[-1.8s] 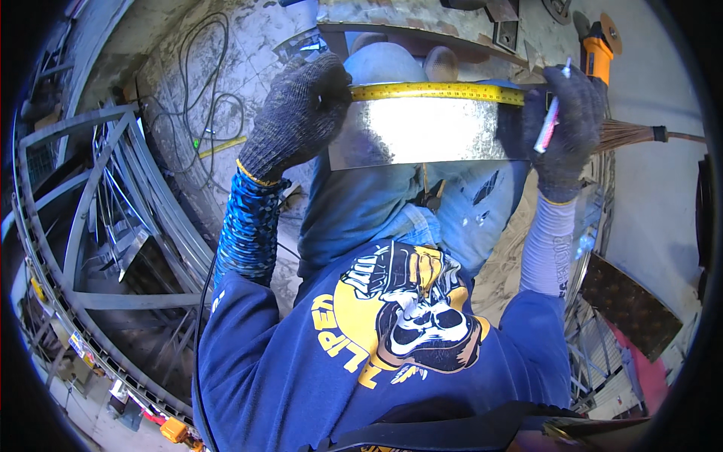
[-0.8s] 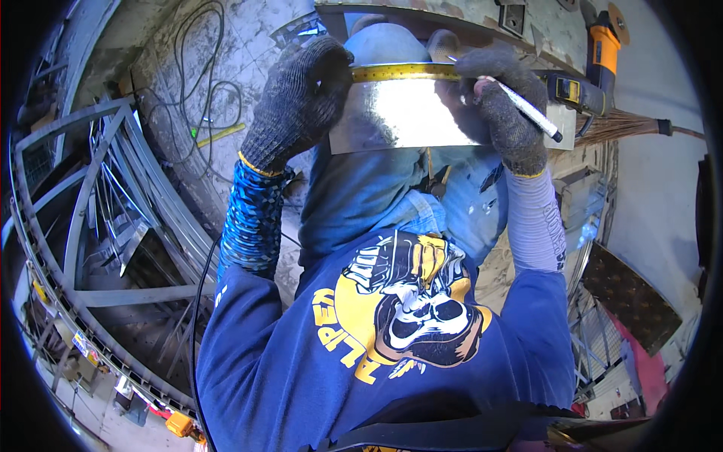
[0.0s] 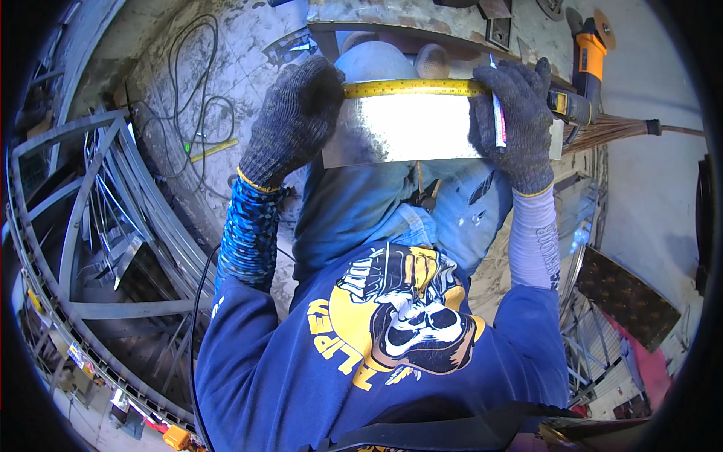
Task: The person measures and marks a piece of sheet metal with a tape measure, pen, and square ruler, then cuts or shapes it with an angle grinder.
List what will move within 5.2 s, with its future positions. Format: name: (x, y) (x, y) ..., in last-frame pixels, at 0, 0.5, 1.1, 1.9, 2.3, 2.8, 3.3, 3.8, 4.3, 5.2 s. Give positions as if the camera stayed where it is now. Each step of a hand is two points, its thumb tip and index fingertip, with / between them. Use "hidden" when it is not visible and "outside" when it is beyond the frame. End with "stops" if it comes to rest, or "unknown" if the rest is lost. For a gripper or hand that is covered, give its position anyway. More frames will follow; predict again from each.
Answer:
shiny rectangular metal sheet: (450, 124) (449, 122) (449, 122) (434, 126) (425, 129) (425, 130) (426, 130) (427, 130) (433, 126) (443, 119)
white marker pen: (497, 107) (498, 106) (497, 102) (472, 134) (463, 141) (461, 141) (461, 140) (464, 142) (460, 140) (558, 112)
right hand: (483, 97)/(481, 73) (488, 94)/(482, 73) (468, 86)/(477, 60) (424, 125)/(438, 108) (423, 127)/(428, 111) (421, 128)/(426, 110) (420, 127)/(425, 108) (421, 129)/(426, 110) (421, 127)/(426, 109) (533, 93)/(563, 79)

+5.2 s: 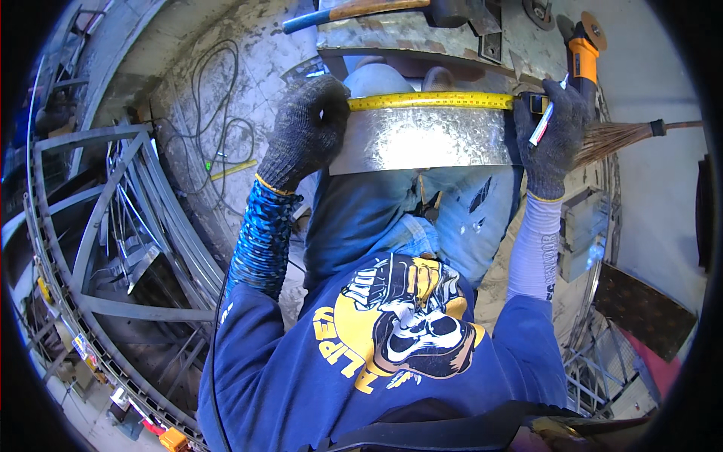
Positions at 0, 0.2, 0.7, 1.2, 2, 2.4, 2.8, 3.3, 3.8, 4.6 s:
shiny rectangular metal sheet: (443, 133) (444, 130) (454, 141) (460, 130) (441, 132) (441, 132) (441, 132) (441, 132) (441, 132) (434, 94)
yellow and black tape measure: (533, 105) (540, 114) (548, 135) (545, 59) (522, 53) hidden hidden hidden (535, 42) (535, 42)
white marker pen: (547, 114) (542, 115) (547, 132) (554, 57) (524, 39) outside outside outside (665, 63) (482, 38)
steel square ruler with dark handle: hidden hidden outside outside outside (496, 39) (481, 46) outside (606, 8) (422, 128)
left hand: (341, 107)/(345, 100) (333, 99)/(339, 95) (420, 104)/(415, 84) (397, 89)/(395, 67) (376, 15)/(383, 10) (367, 21)/outside (362, 24)/(352, 10) (369, 18)/(354, 14) (297, 27)/(297, 19) (322, 47)/(331, 52)
right hand: (522, 100)/(547, 82) (528, 96)/(545, 82) (531, 105)/(550, 94) (538, 48)/(551, 37) (514, 30)/(519, 14) (482, 15)/outside (475, 6)/outside outside unknown

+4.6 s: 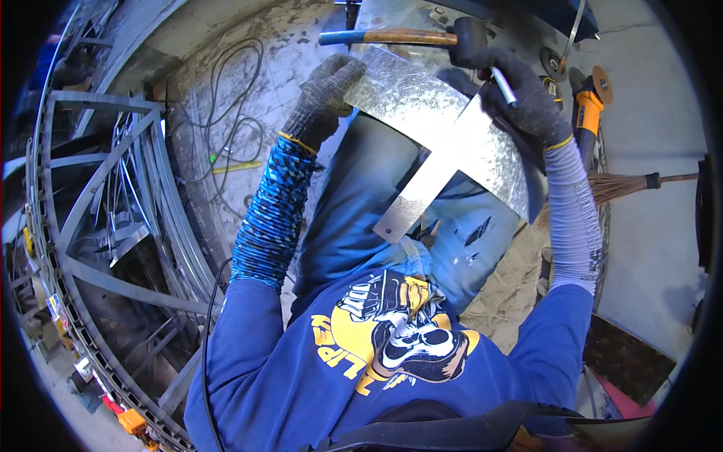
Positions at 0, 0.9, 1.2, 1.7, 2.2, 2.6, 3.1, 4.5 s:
shiny rectangular metal sheet: (450, 131) (456, 182) (467, 184) (472, 177) (493, 179) (474, 176) (470, 175) (475, 171)
white marker pen: (503, 86) (515, 202) (526, 213) (524, 196) (523, 187) (508, 180) (533, 180) (549, 195)
steel square ruler with dark handle: (443, 162) (454, 200) (463, 207) (478, 220) (488, 178) (471, 162) stops
left hand: (355, 67)/(363, 73) (409, 119)/(412, 79) (416, 106)/(431, 68) (422, 105)/(428, 84) (443, 213)/(452, 203) (484, 175)/(491, 159) (466, 168)/(475, 160) (481, 181)/(490, 167)
right hand: (489, 91)/(478, 66) (502, 188)/(505, 171) (514, 196)/(521, 177) (526, 190)/(532, 164) (537, 187)/(546, 169) (518, 183)/(531, 165) (537, 188)/(559, 185) (483, 213)/(528, 196)

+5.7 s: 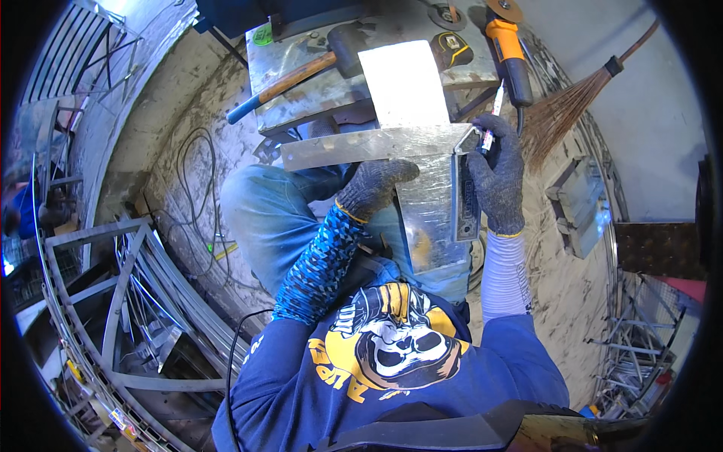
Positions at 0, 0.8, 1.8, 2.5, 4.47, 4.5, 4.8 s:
white marker pen: (494, 115) (491, 122) (496, 122) (480, 114) stops
steel square ruler with dark handle: (401, 142) (397, 157) (401, 168) stops
right hand: (474, 149)/(483, 119) (479, 165)/(484, 124) (492, 169)/(494, 121) (478, 151)/(475, 115) stops

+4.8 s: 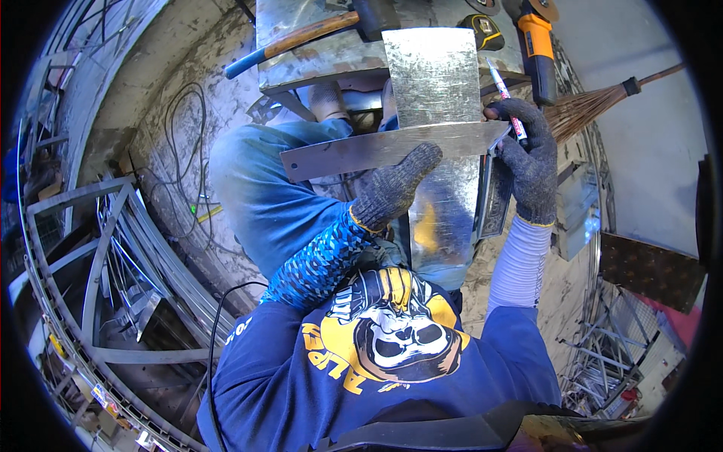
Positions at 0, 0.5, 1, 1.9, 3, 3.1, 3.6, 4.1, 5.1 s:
shiny rectangular metal sheet: (438, 142) (436, 142) (436, 140) (433, 143) (428, 157) (427, 154) stops
white marker pen: (508, 103) (554, 112) (521, 104) (509, 100) (488, 87) (488, 89) (489, 94) stops
left hand: (422, 168)/(436, 152) (410, 168)/(431, 152) (426, 147)/(433, 135) (427, 161)/(427, 141) (401, 191)/(421, 170) (401, 188)/(415, 160) (419, 166)/(421, 152) (417, 180)/(424, 148) (424, 174)/(426, 150)
right hand: (501, 141)/(501, 104) (553, 130)/(563, 107) (504, 132)/(519, 96) (498, 126)/(507, 95) (486, 121)/(486, 88) (486, 124)/(487, 91) (488, 126)/(487, 93) (489, 128)/(487, 96) (489, 130)/(485, 101)

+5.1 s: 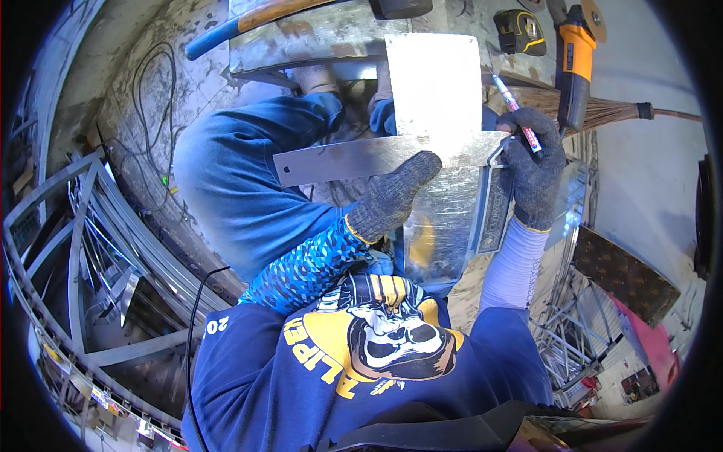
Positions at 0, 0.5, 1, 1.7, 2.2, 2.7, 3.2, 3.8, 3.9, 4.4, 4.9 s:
white marker pen: (516, 112) (516, 114) (515, 111) (514, 111) (513, 112) (515, 112) (515, 112) (514, 112) (515, 112) (535, 115) (530, 122)
left hand: (427, 180)/(432, 152) (429, 173)/(430, 148) (427, 167)/(426, 143) (430, 160)/(430, 141) (424, 158)/(425, 136) (424, 156)/(425, 133) (425, 154)/(426, 145) (424, 157)/(426, 140) (426, 156)/(428, 140) (421, 163)/(422, 138) (427, 171)/(427, 145)
right hand: (508, 146)/(513, 114) (508, 144)/(514, 113) (508, 144)/(514, 114) (506, 144)/(514, 114) (505, 141)/(513, 113) (505, 139)/(514, 112) (504, 139)/(513, 112) (503, 138)/(514, 111) (503, 139)/(512, 111) (519, 141)/(529, 115) (557, 139)/(540, 103)

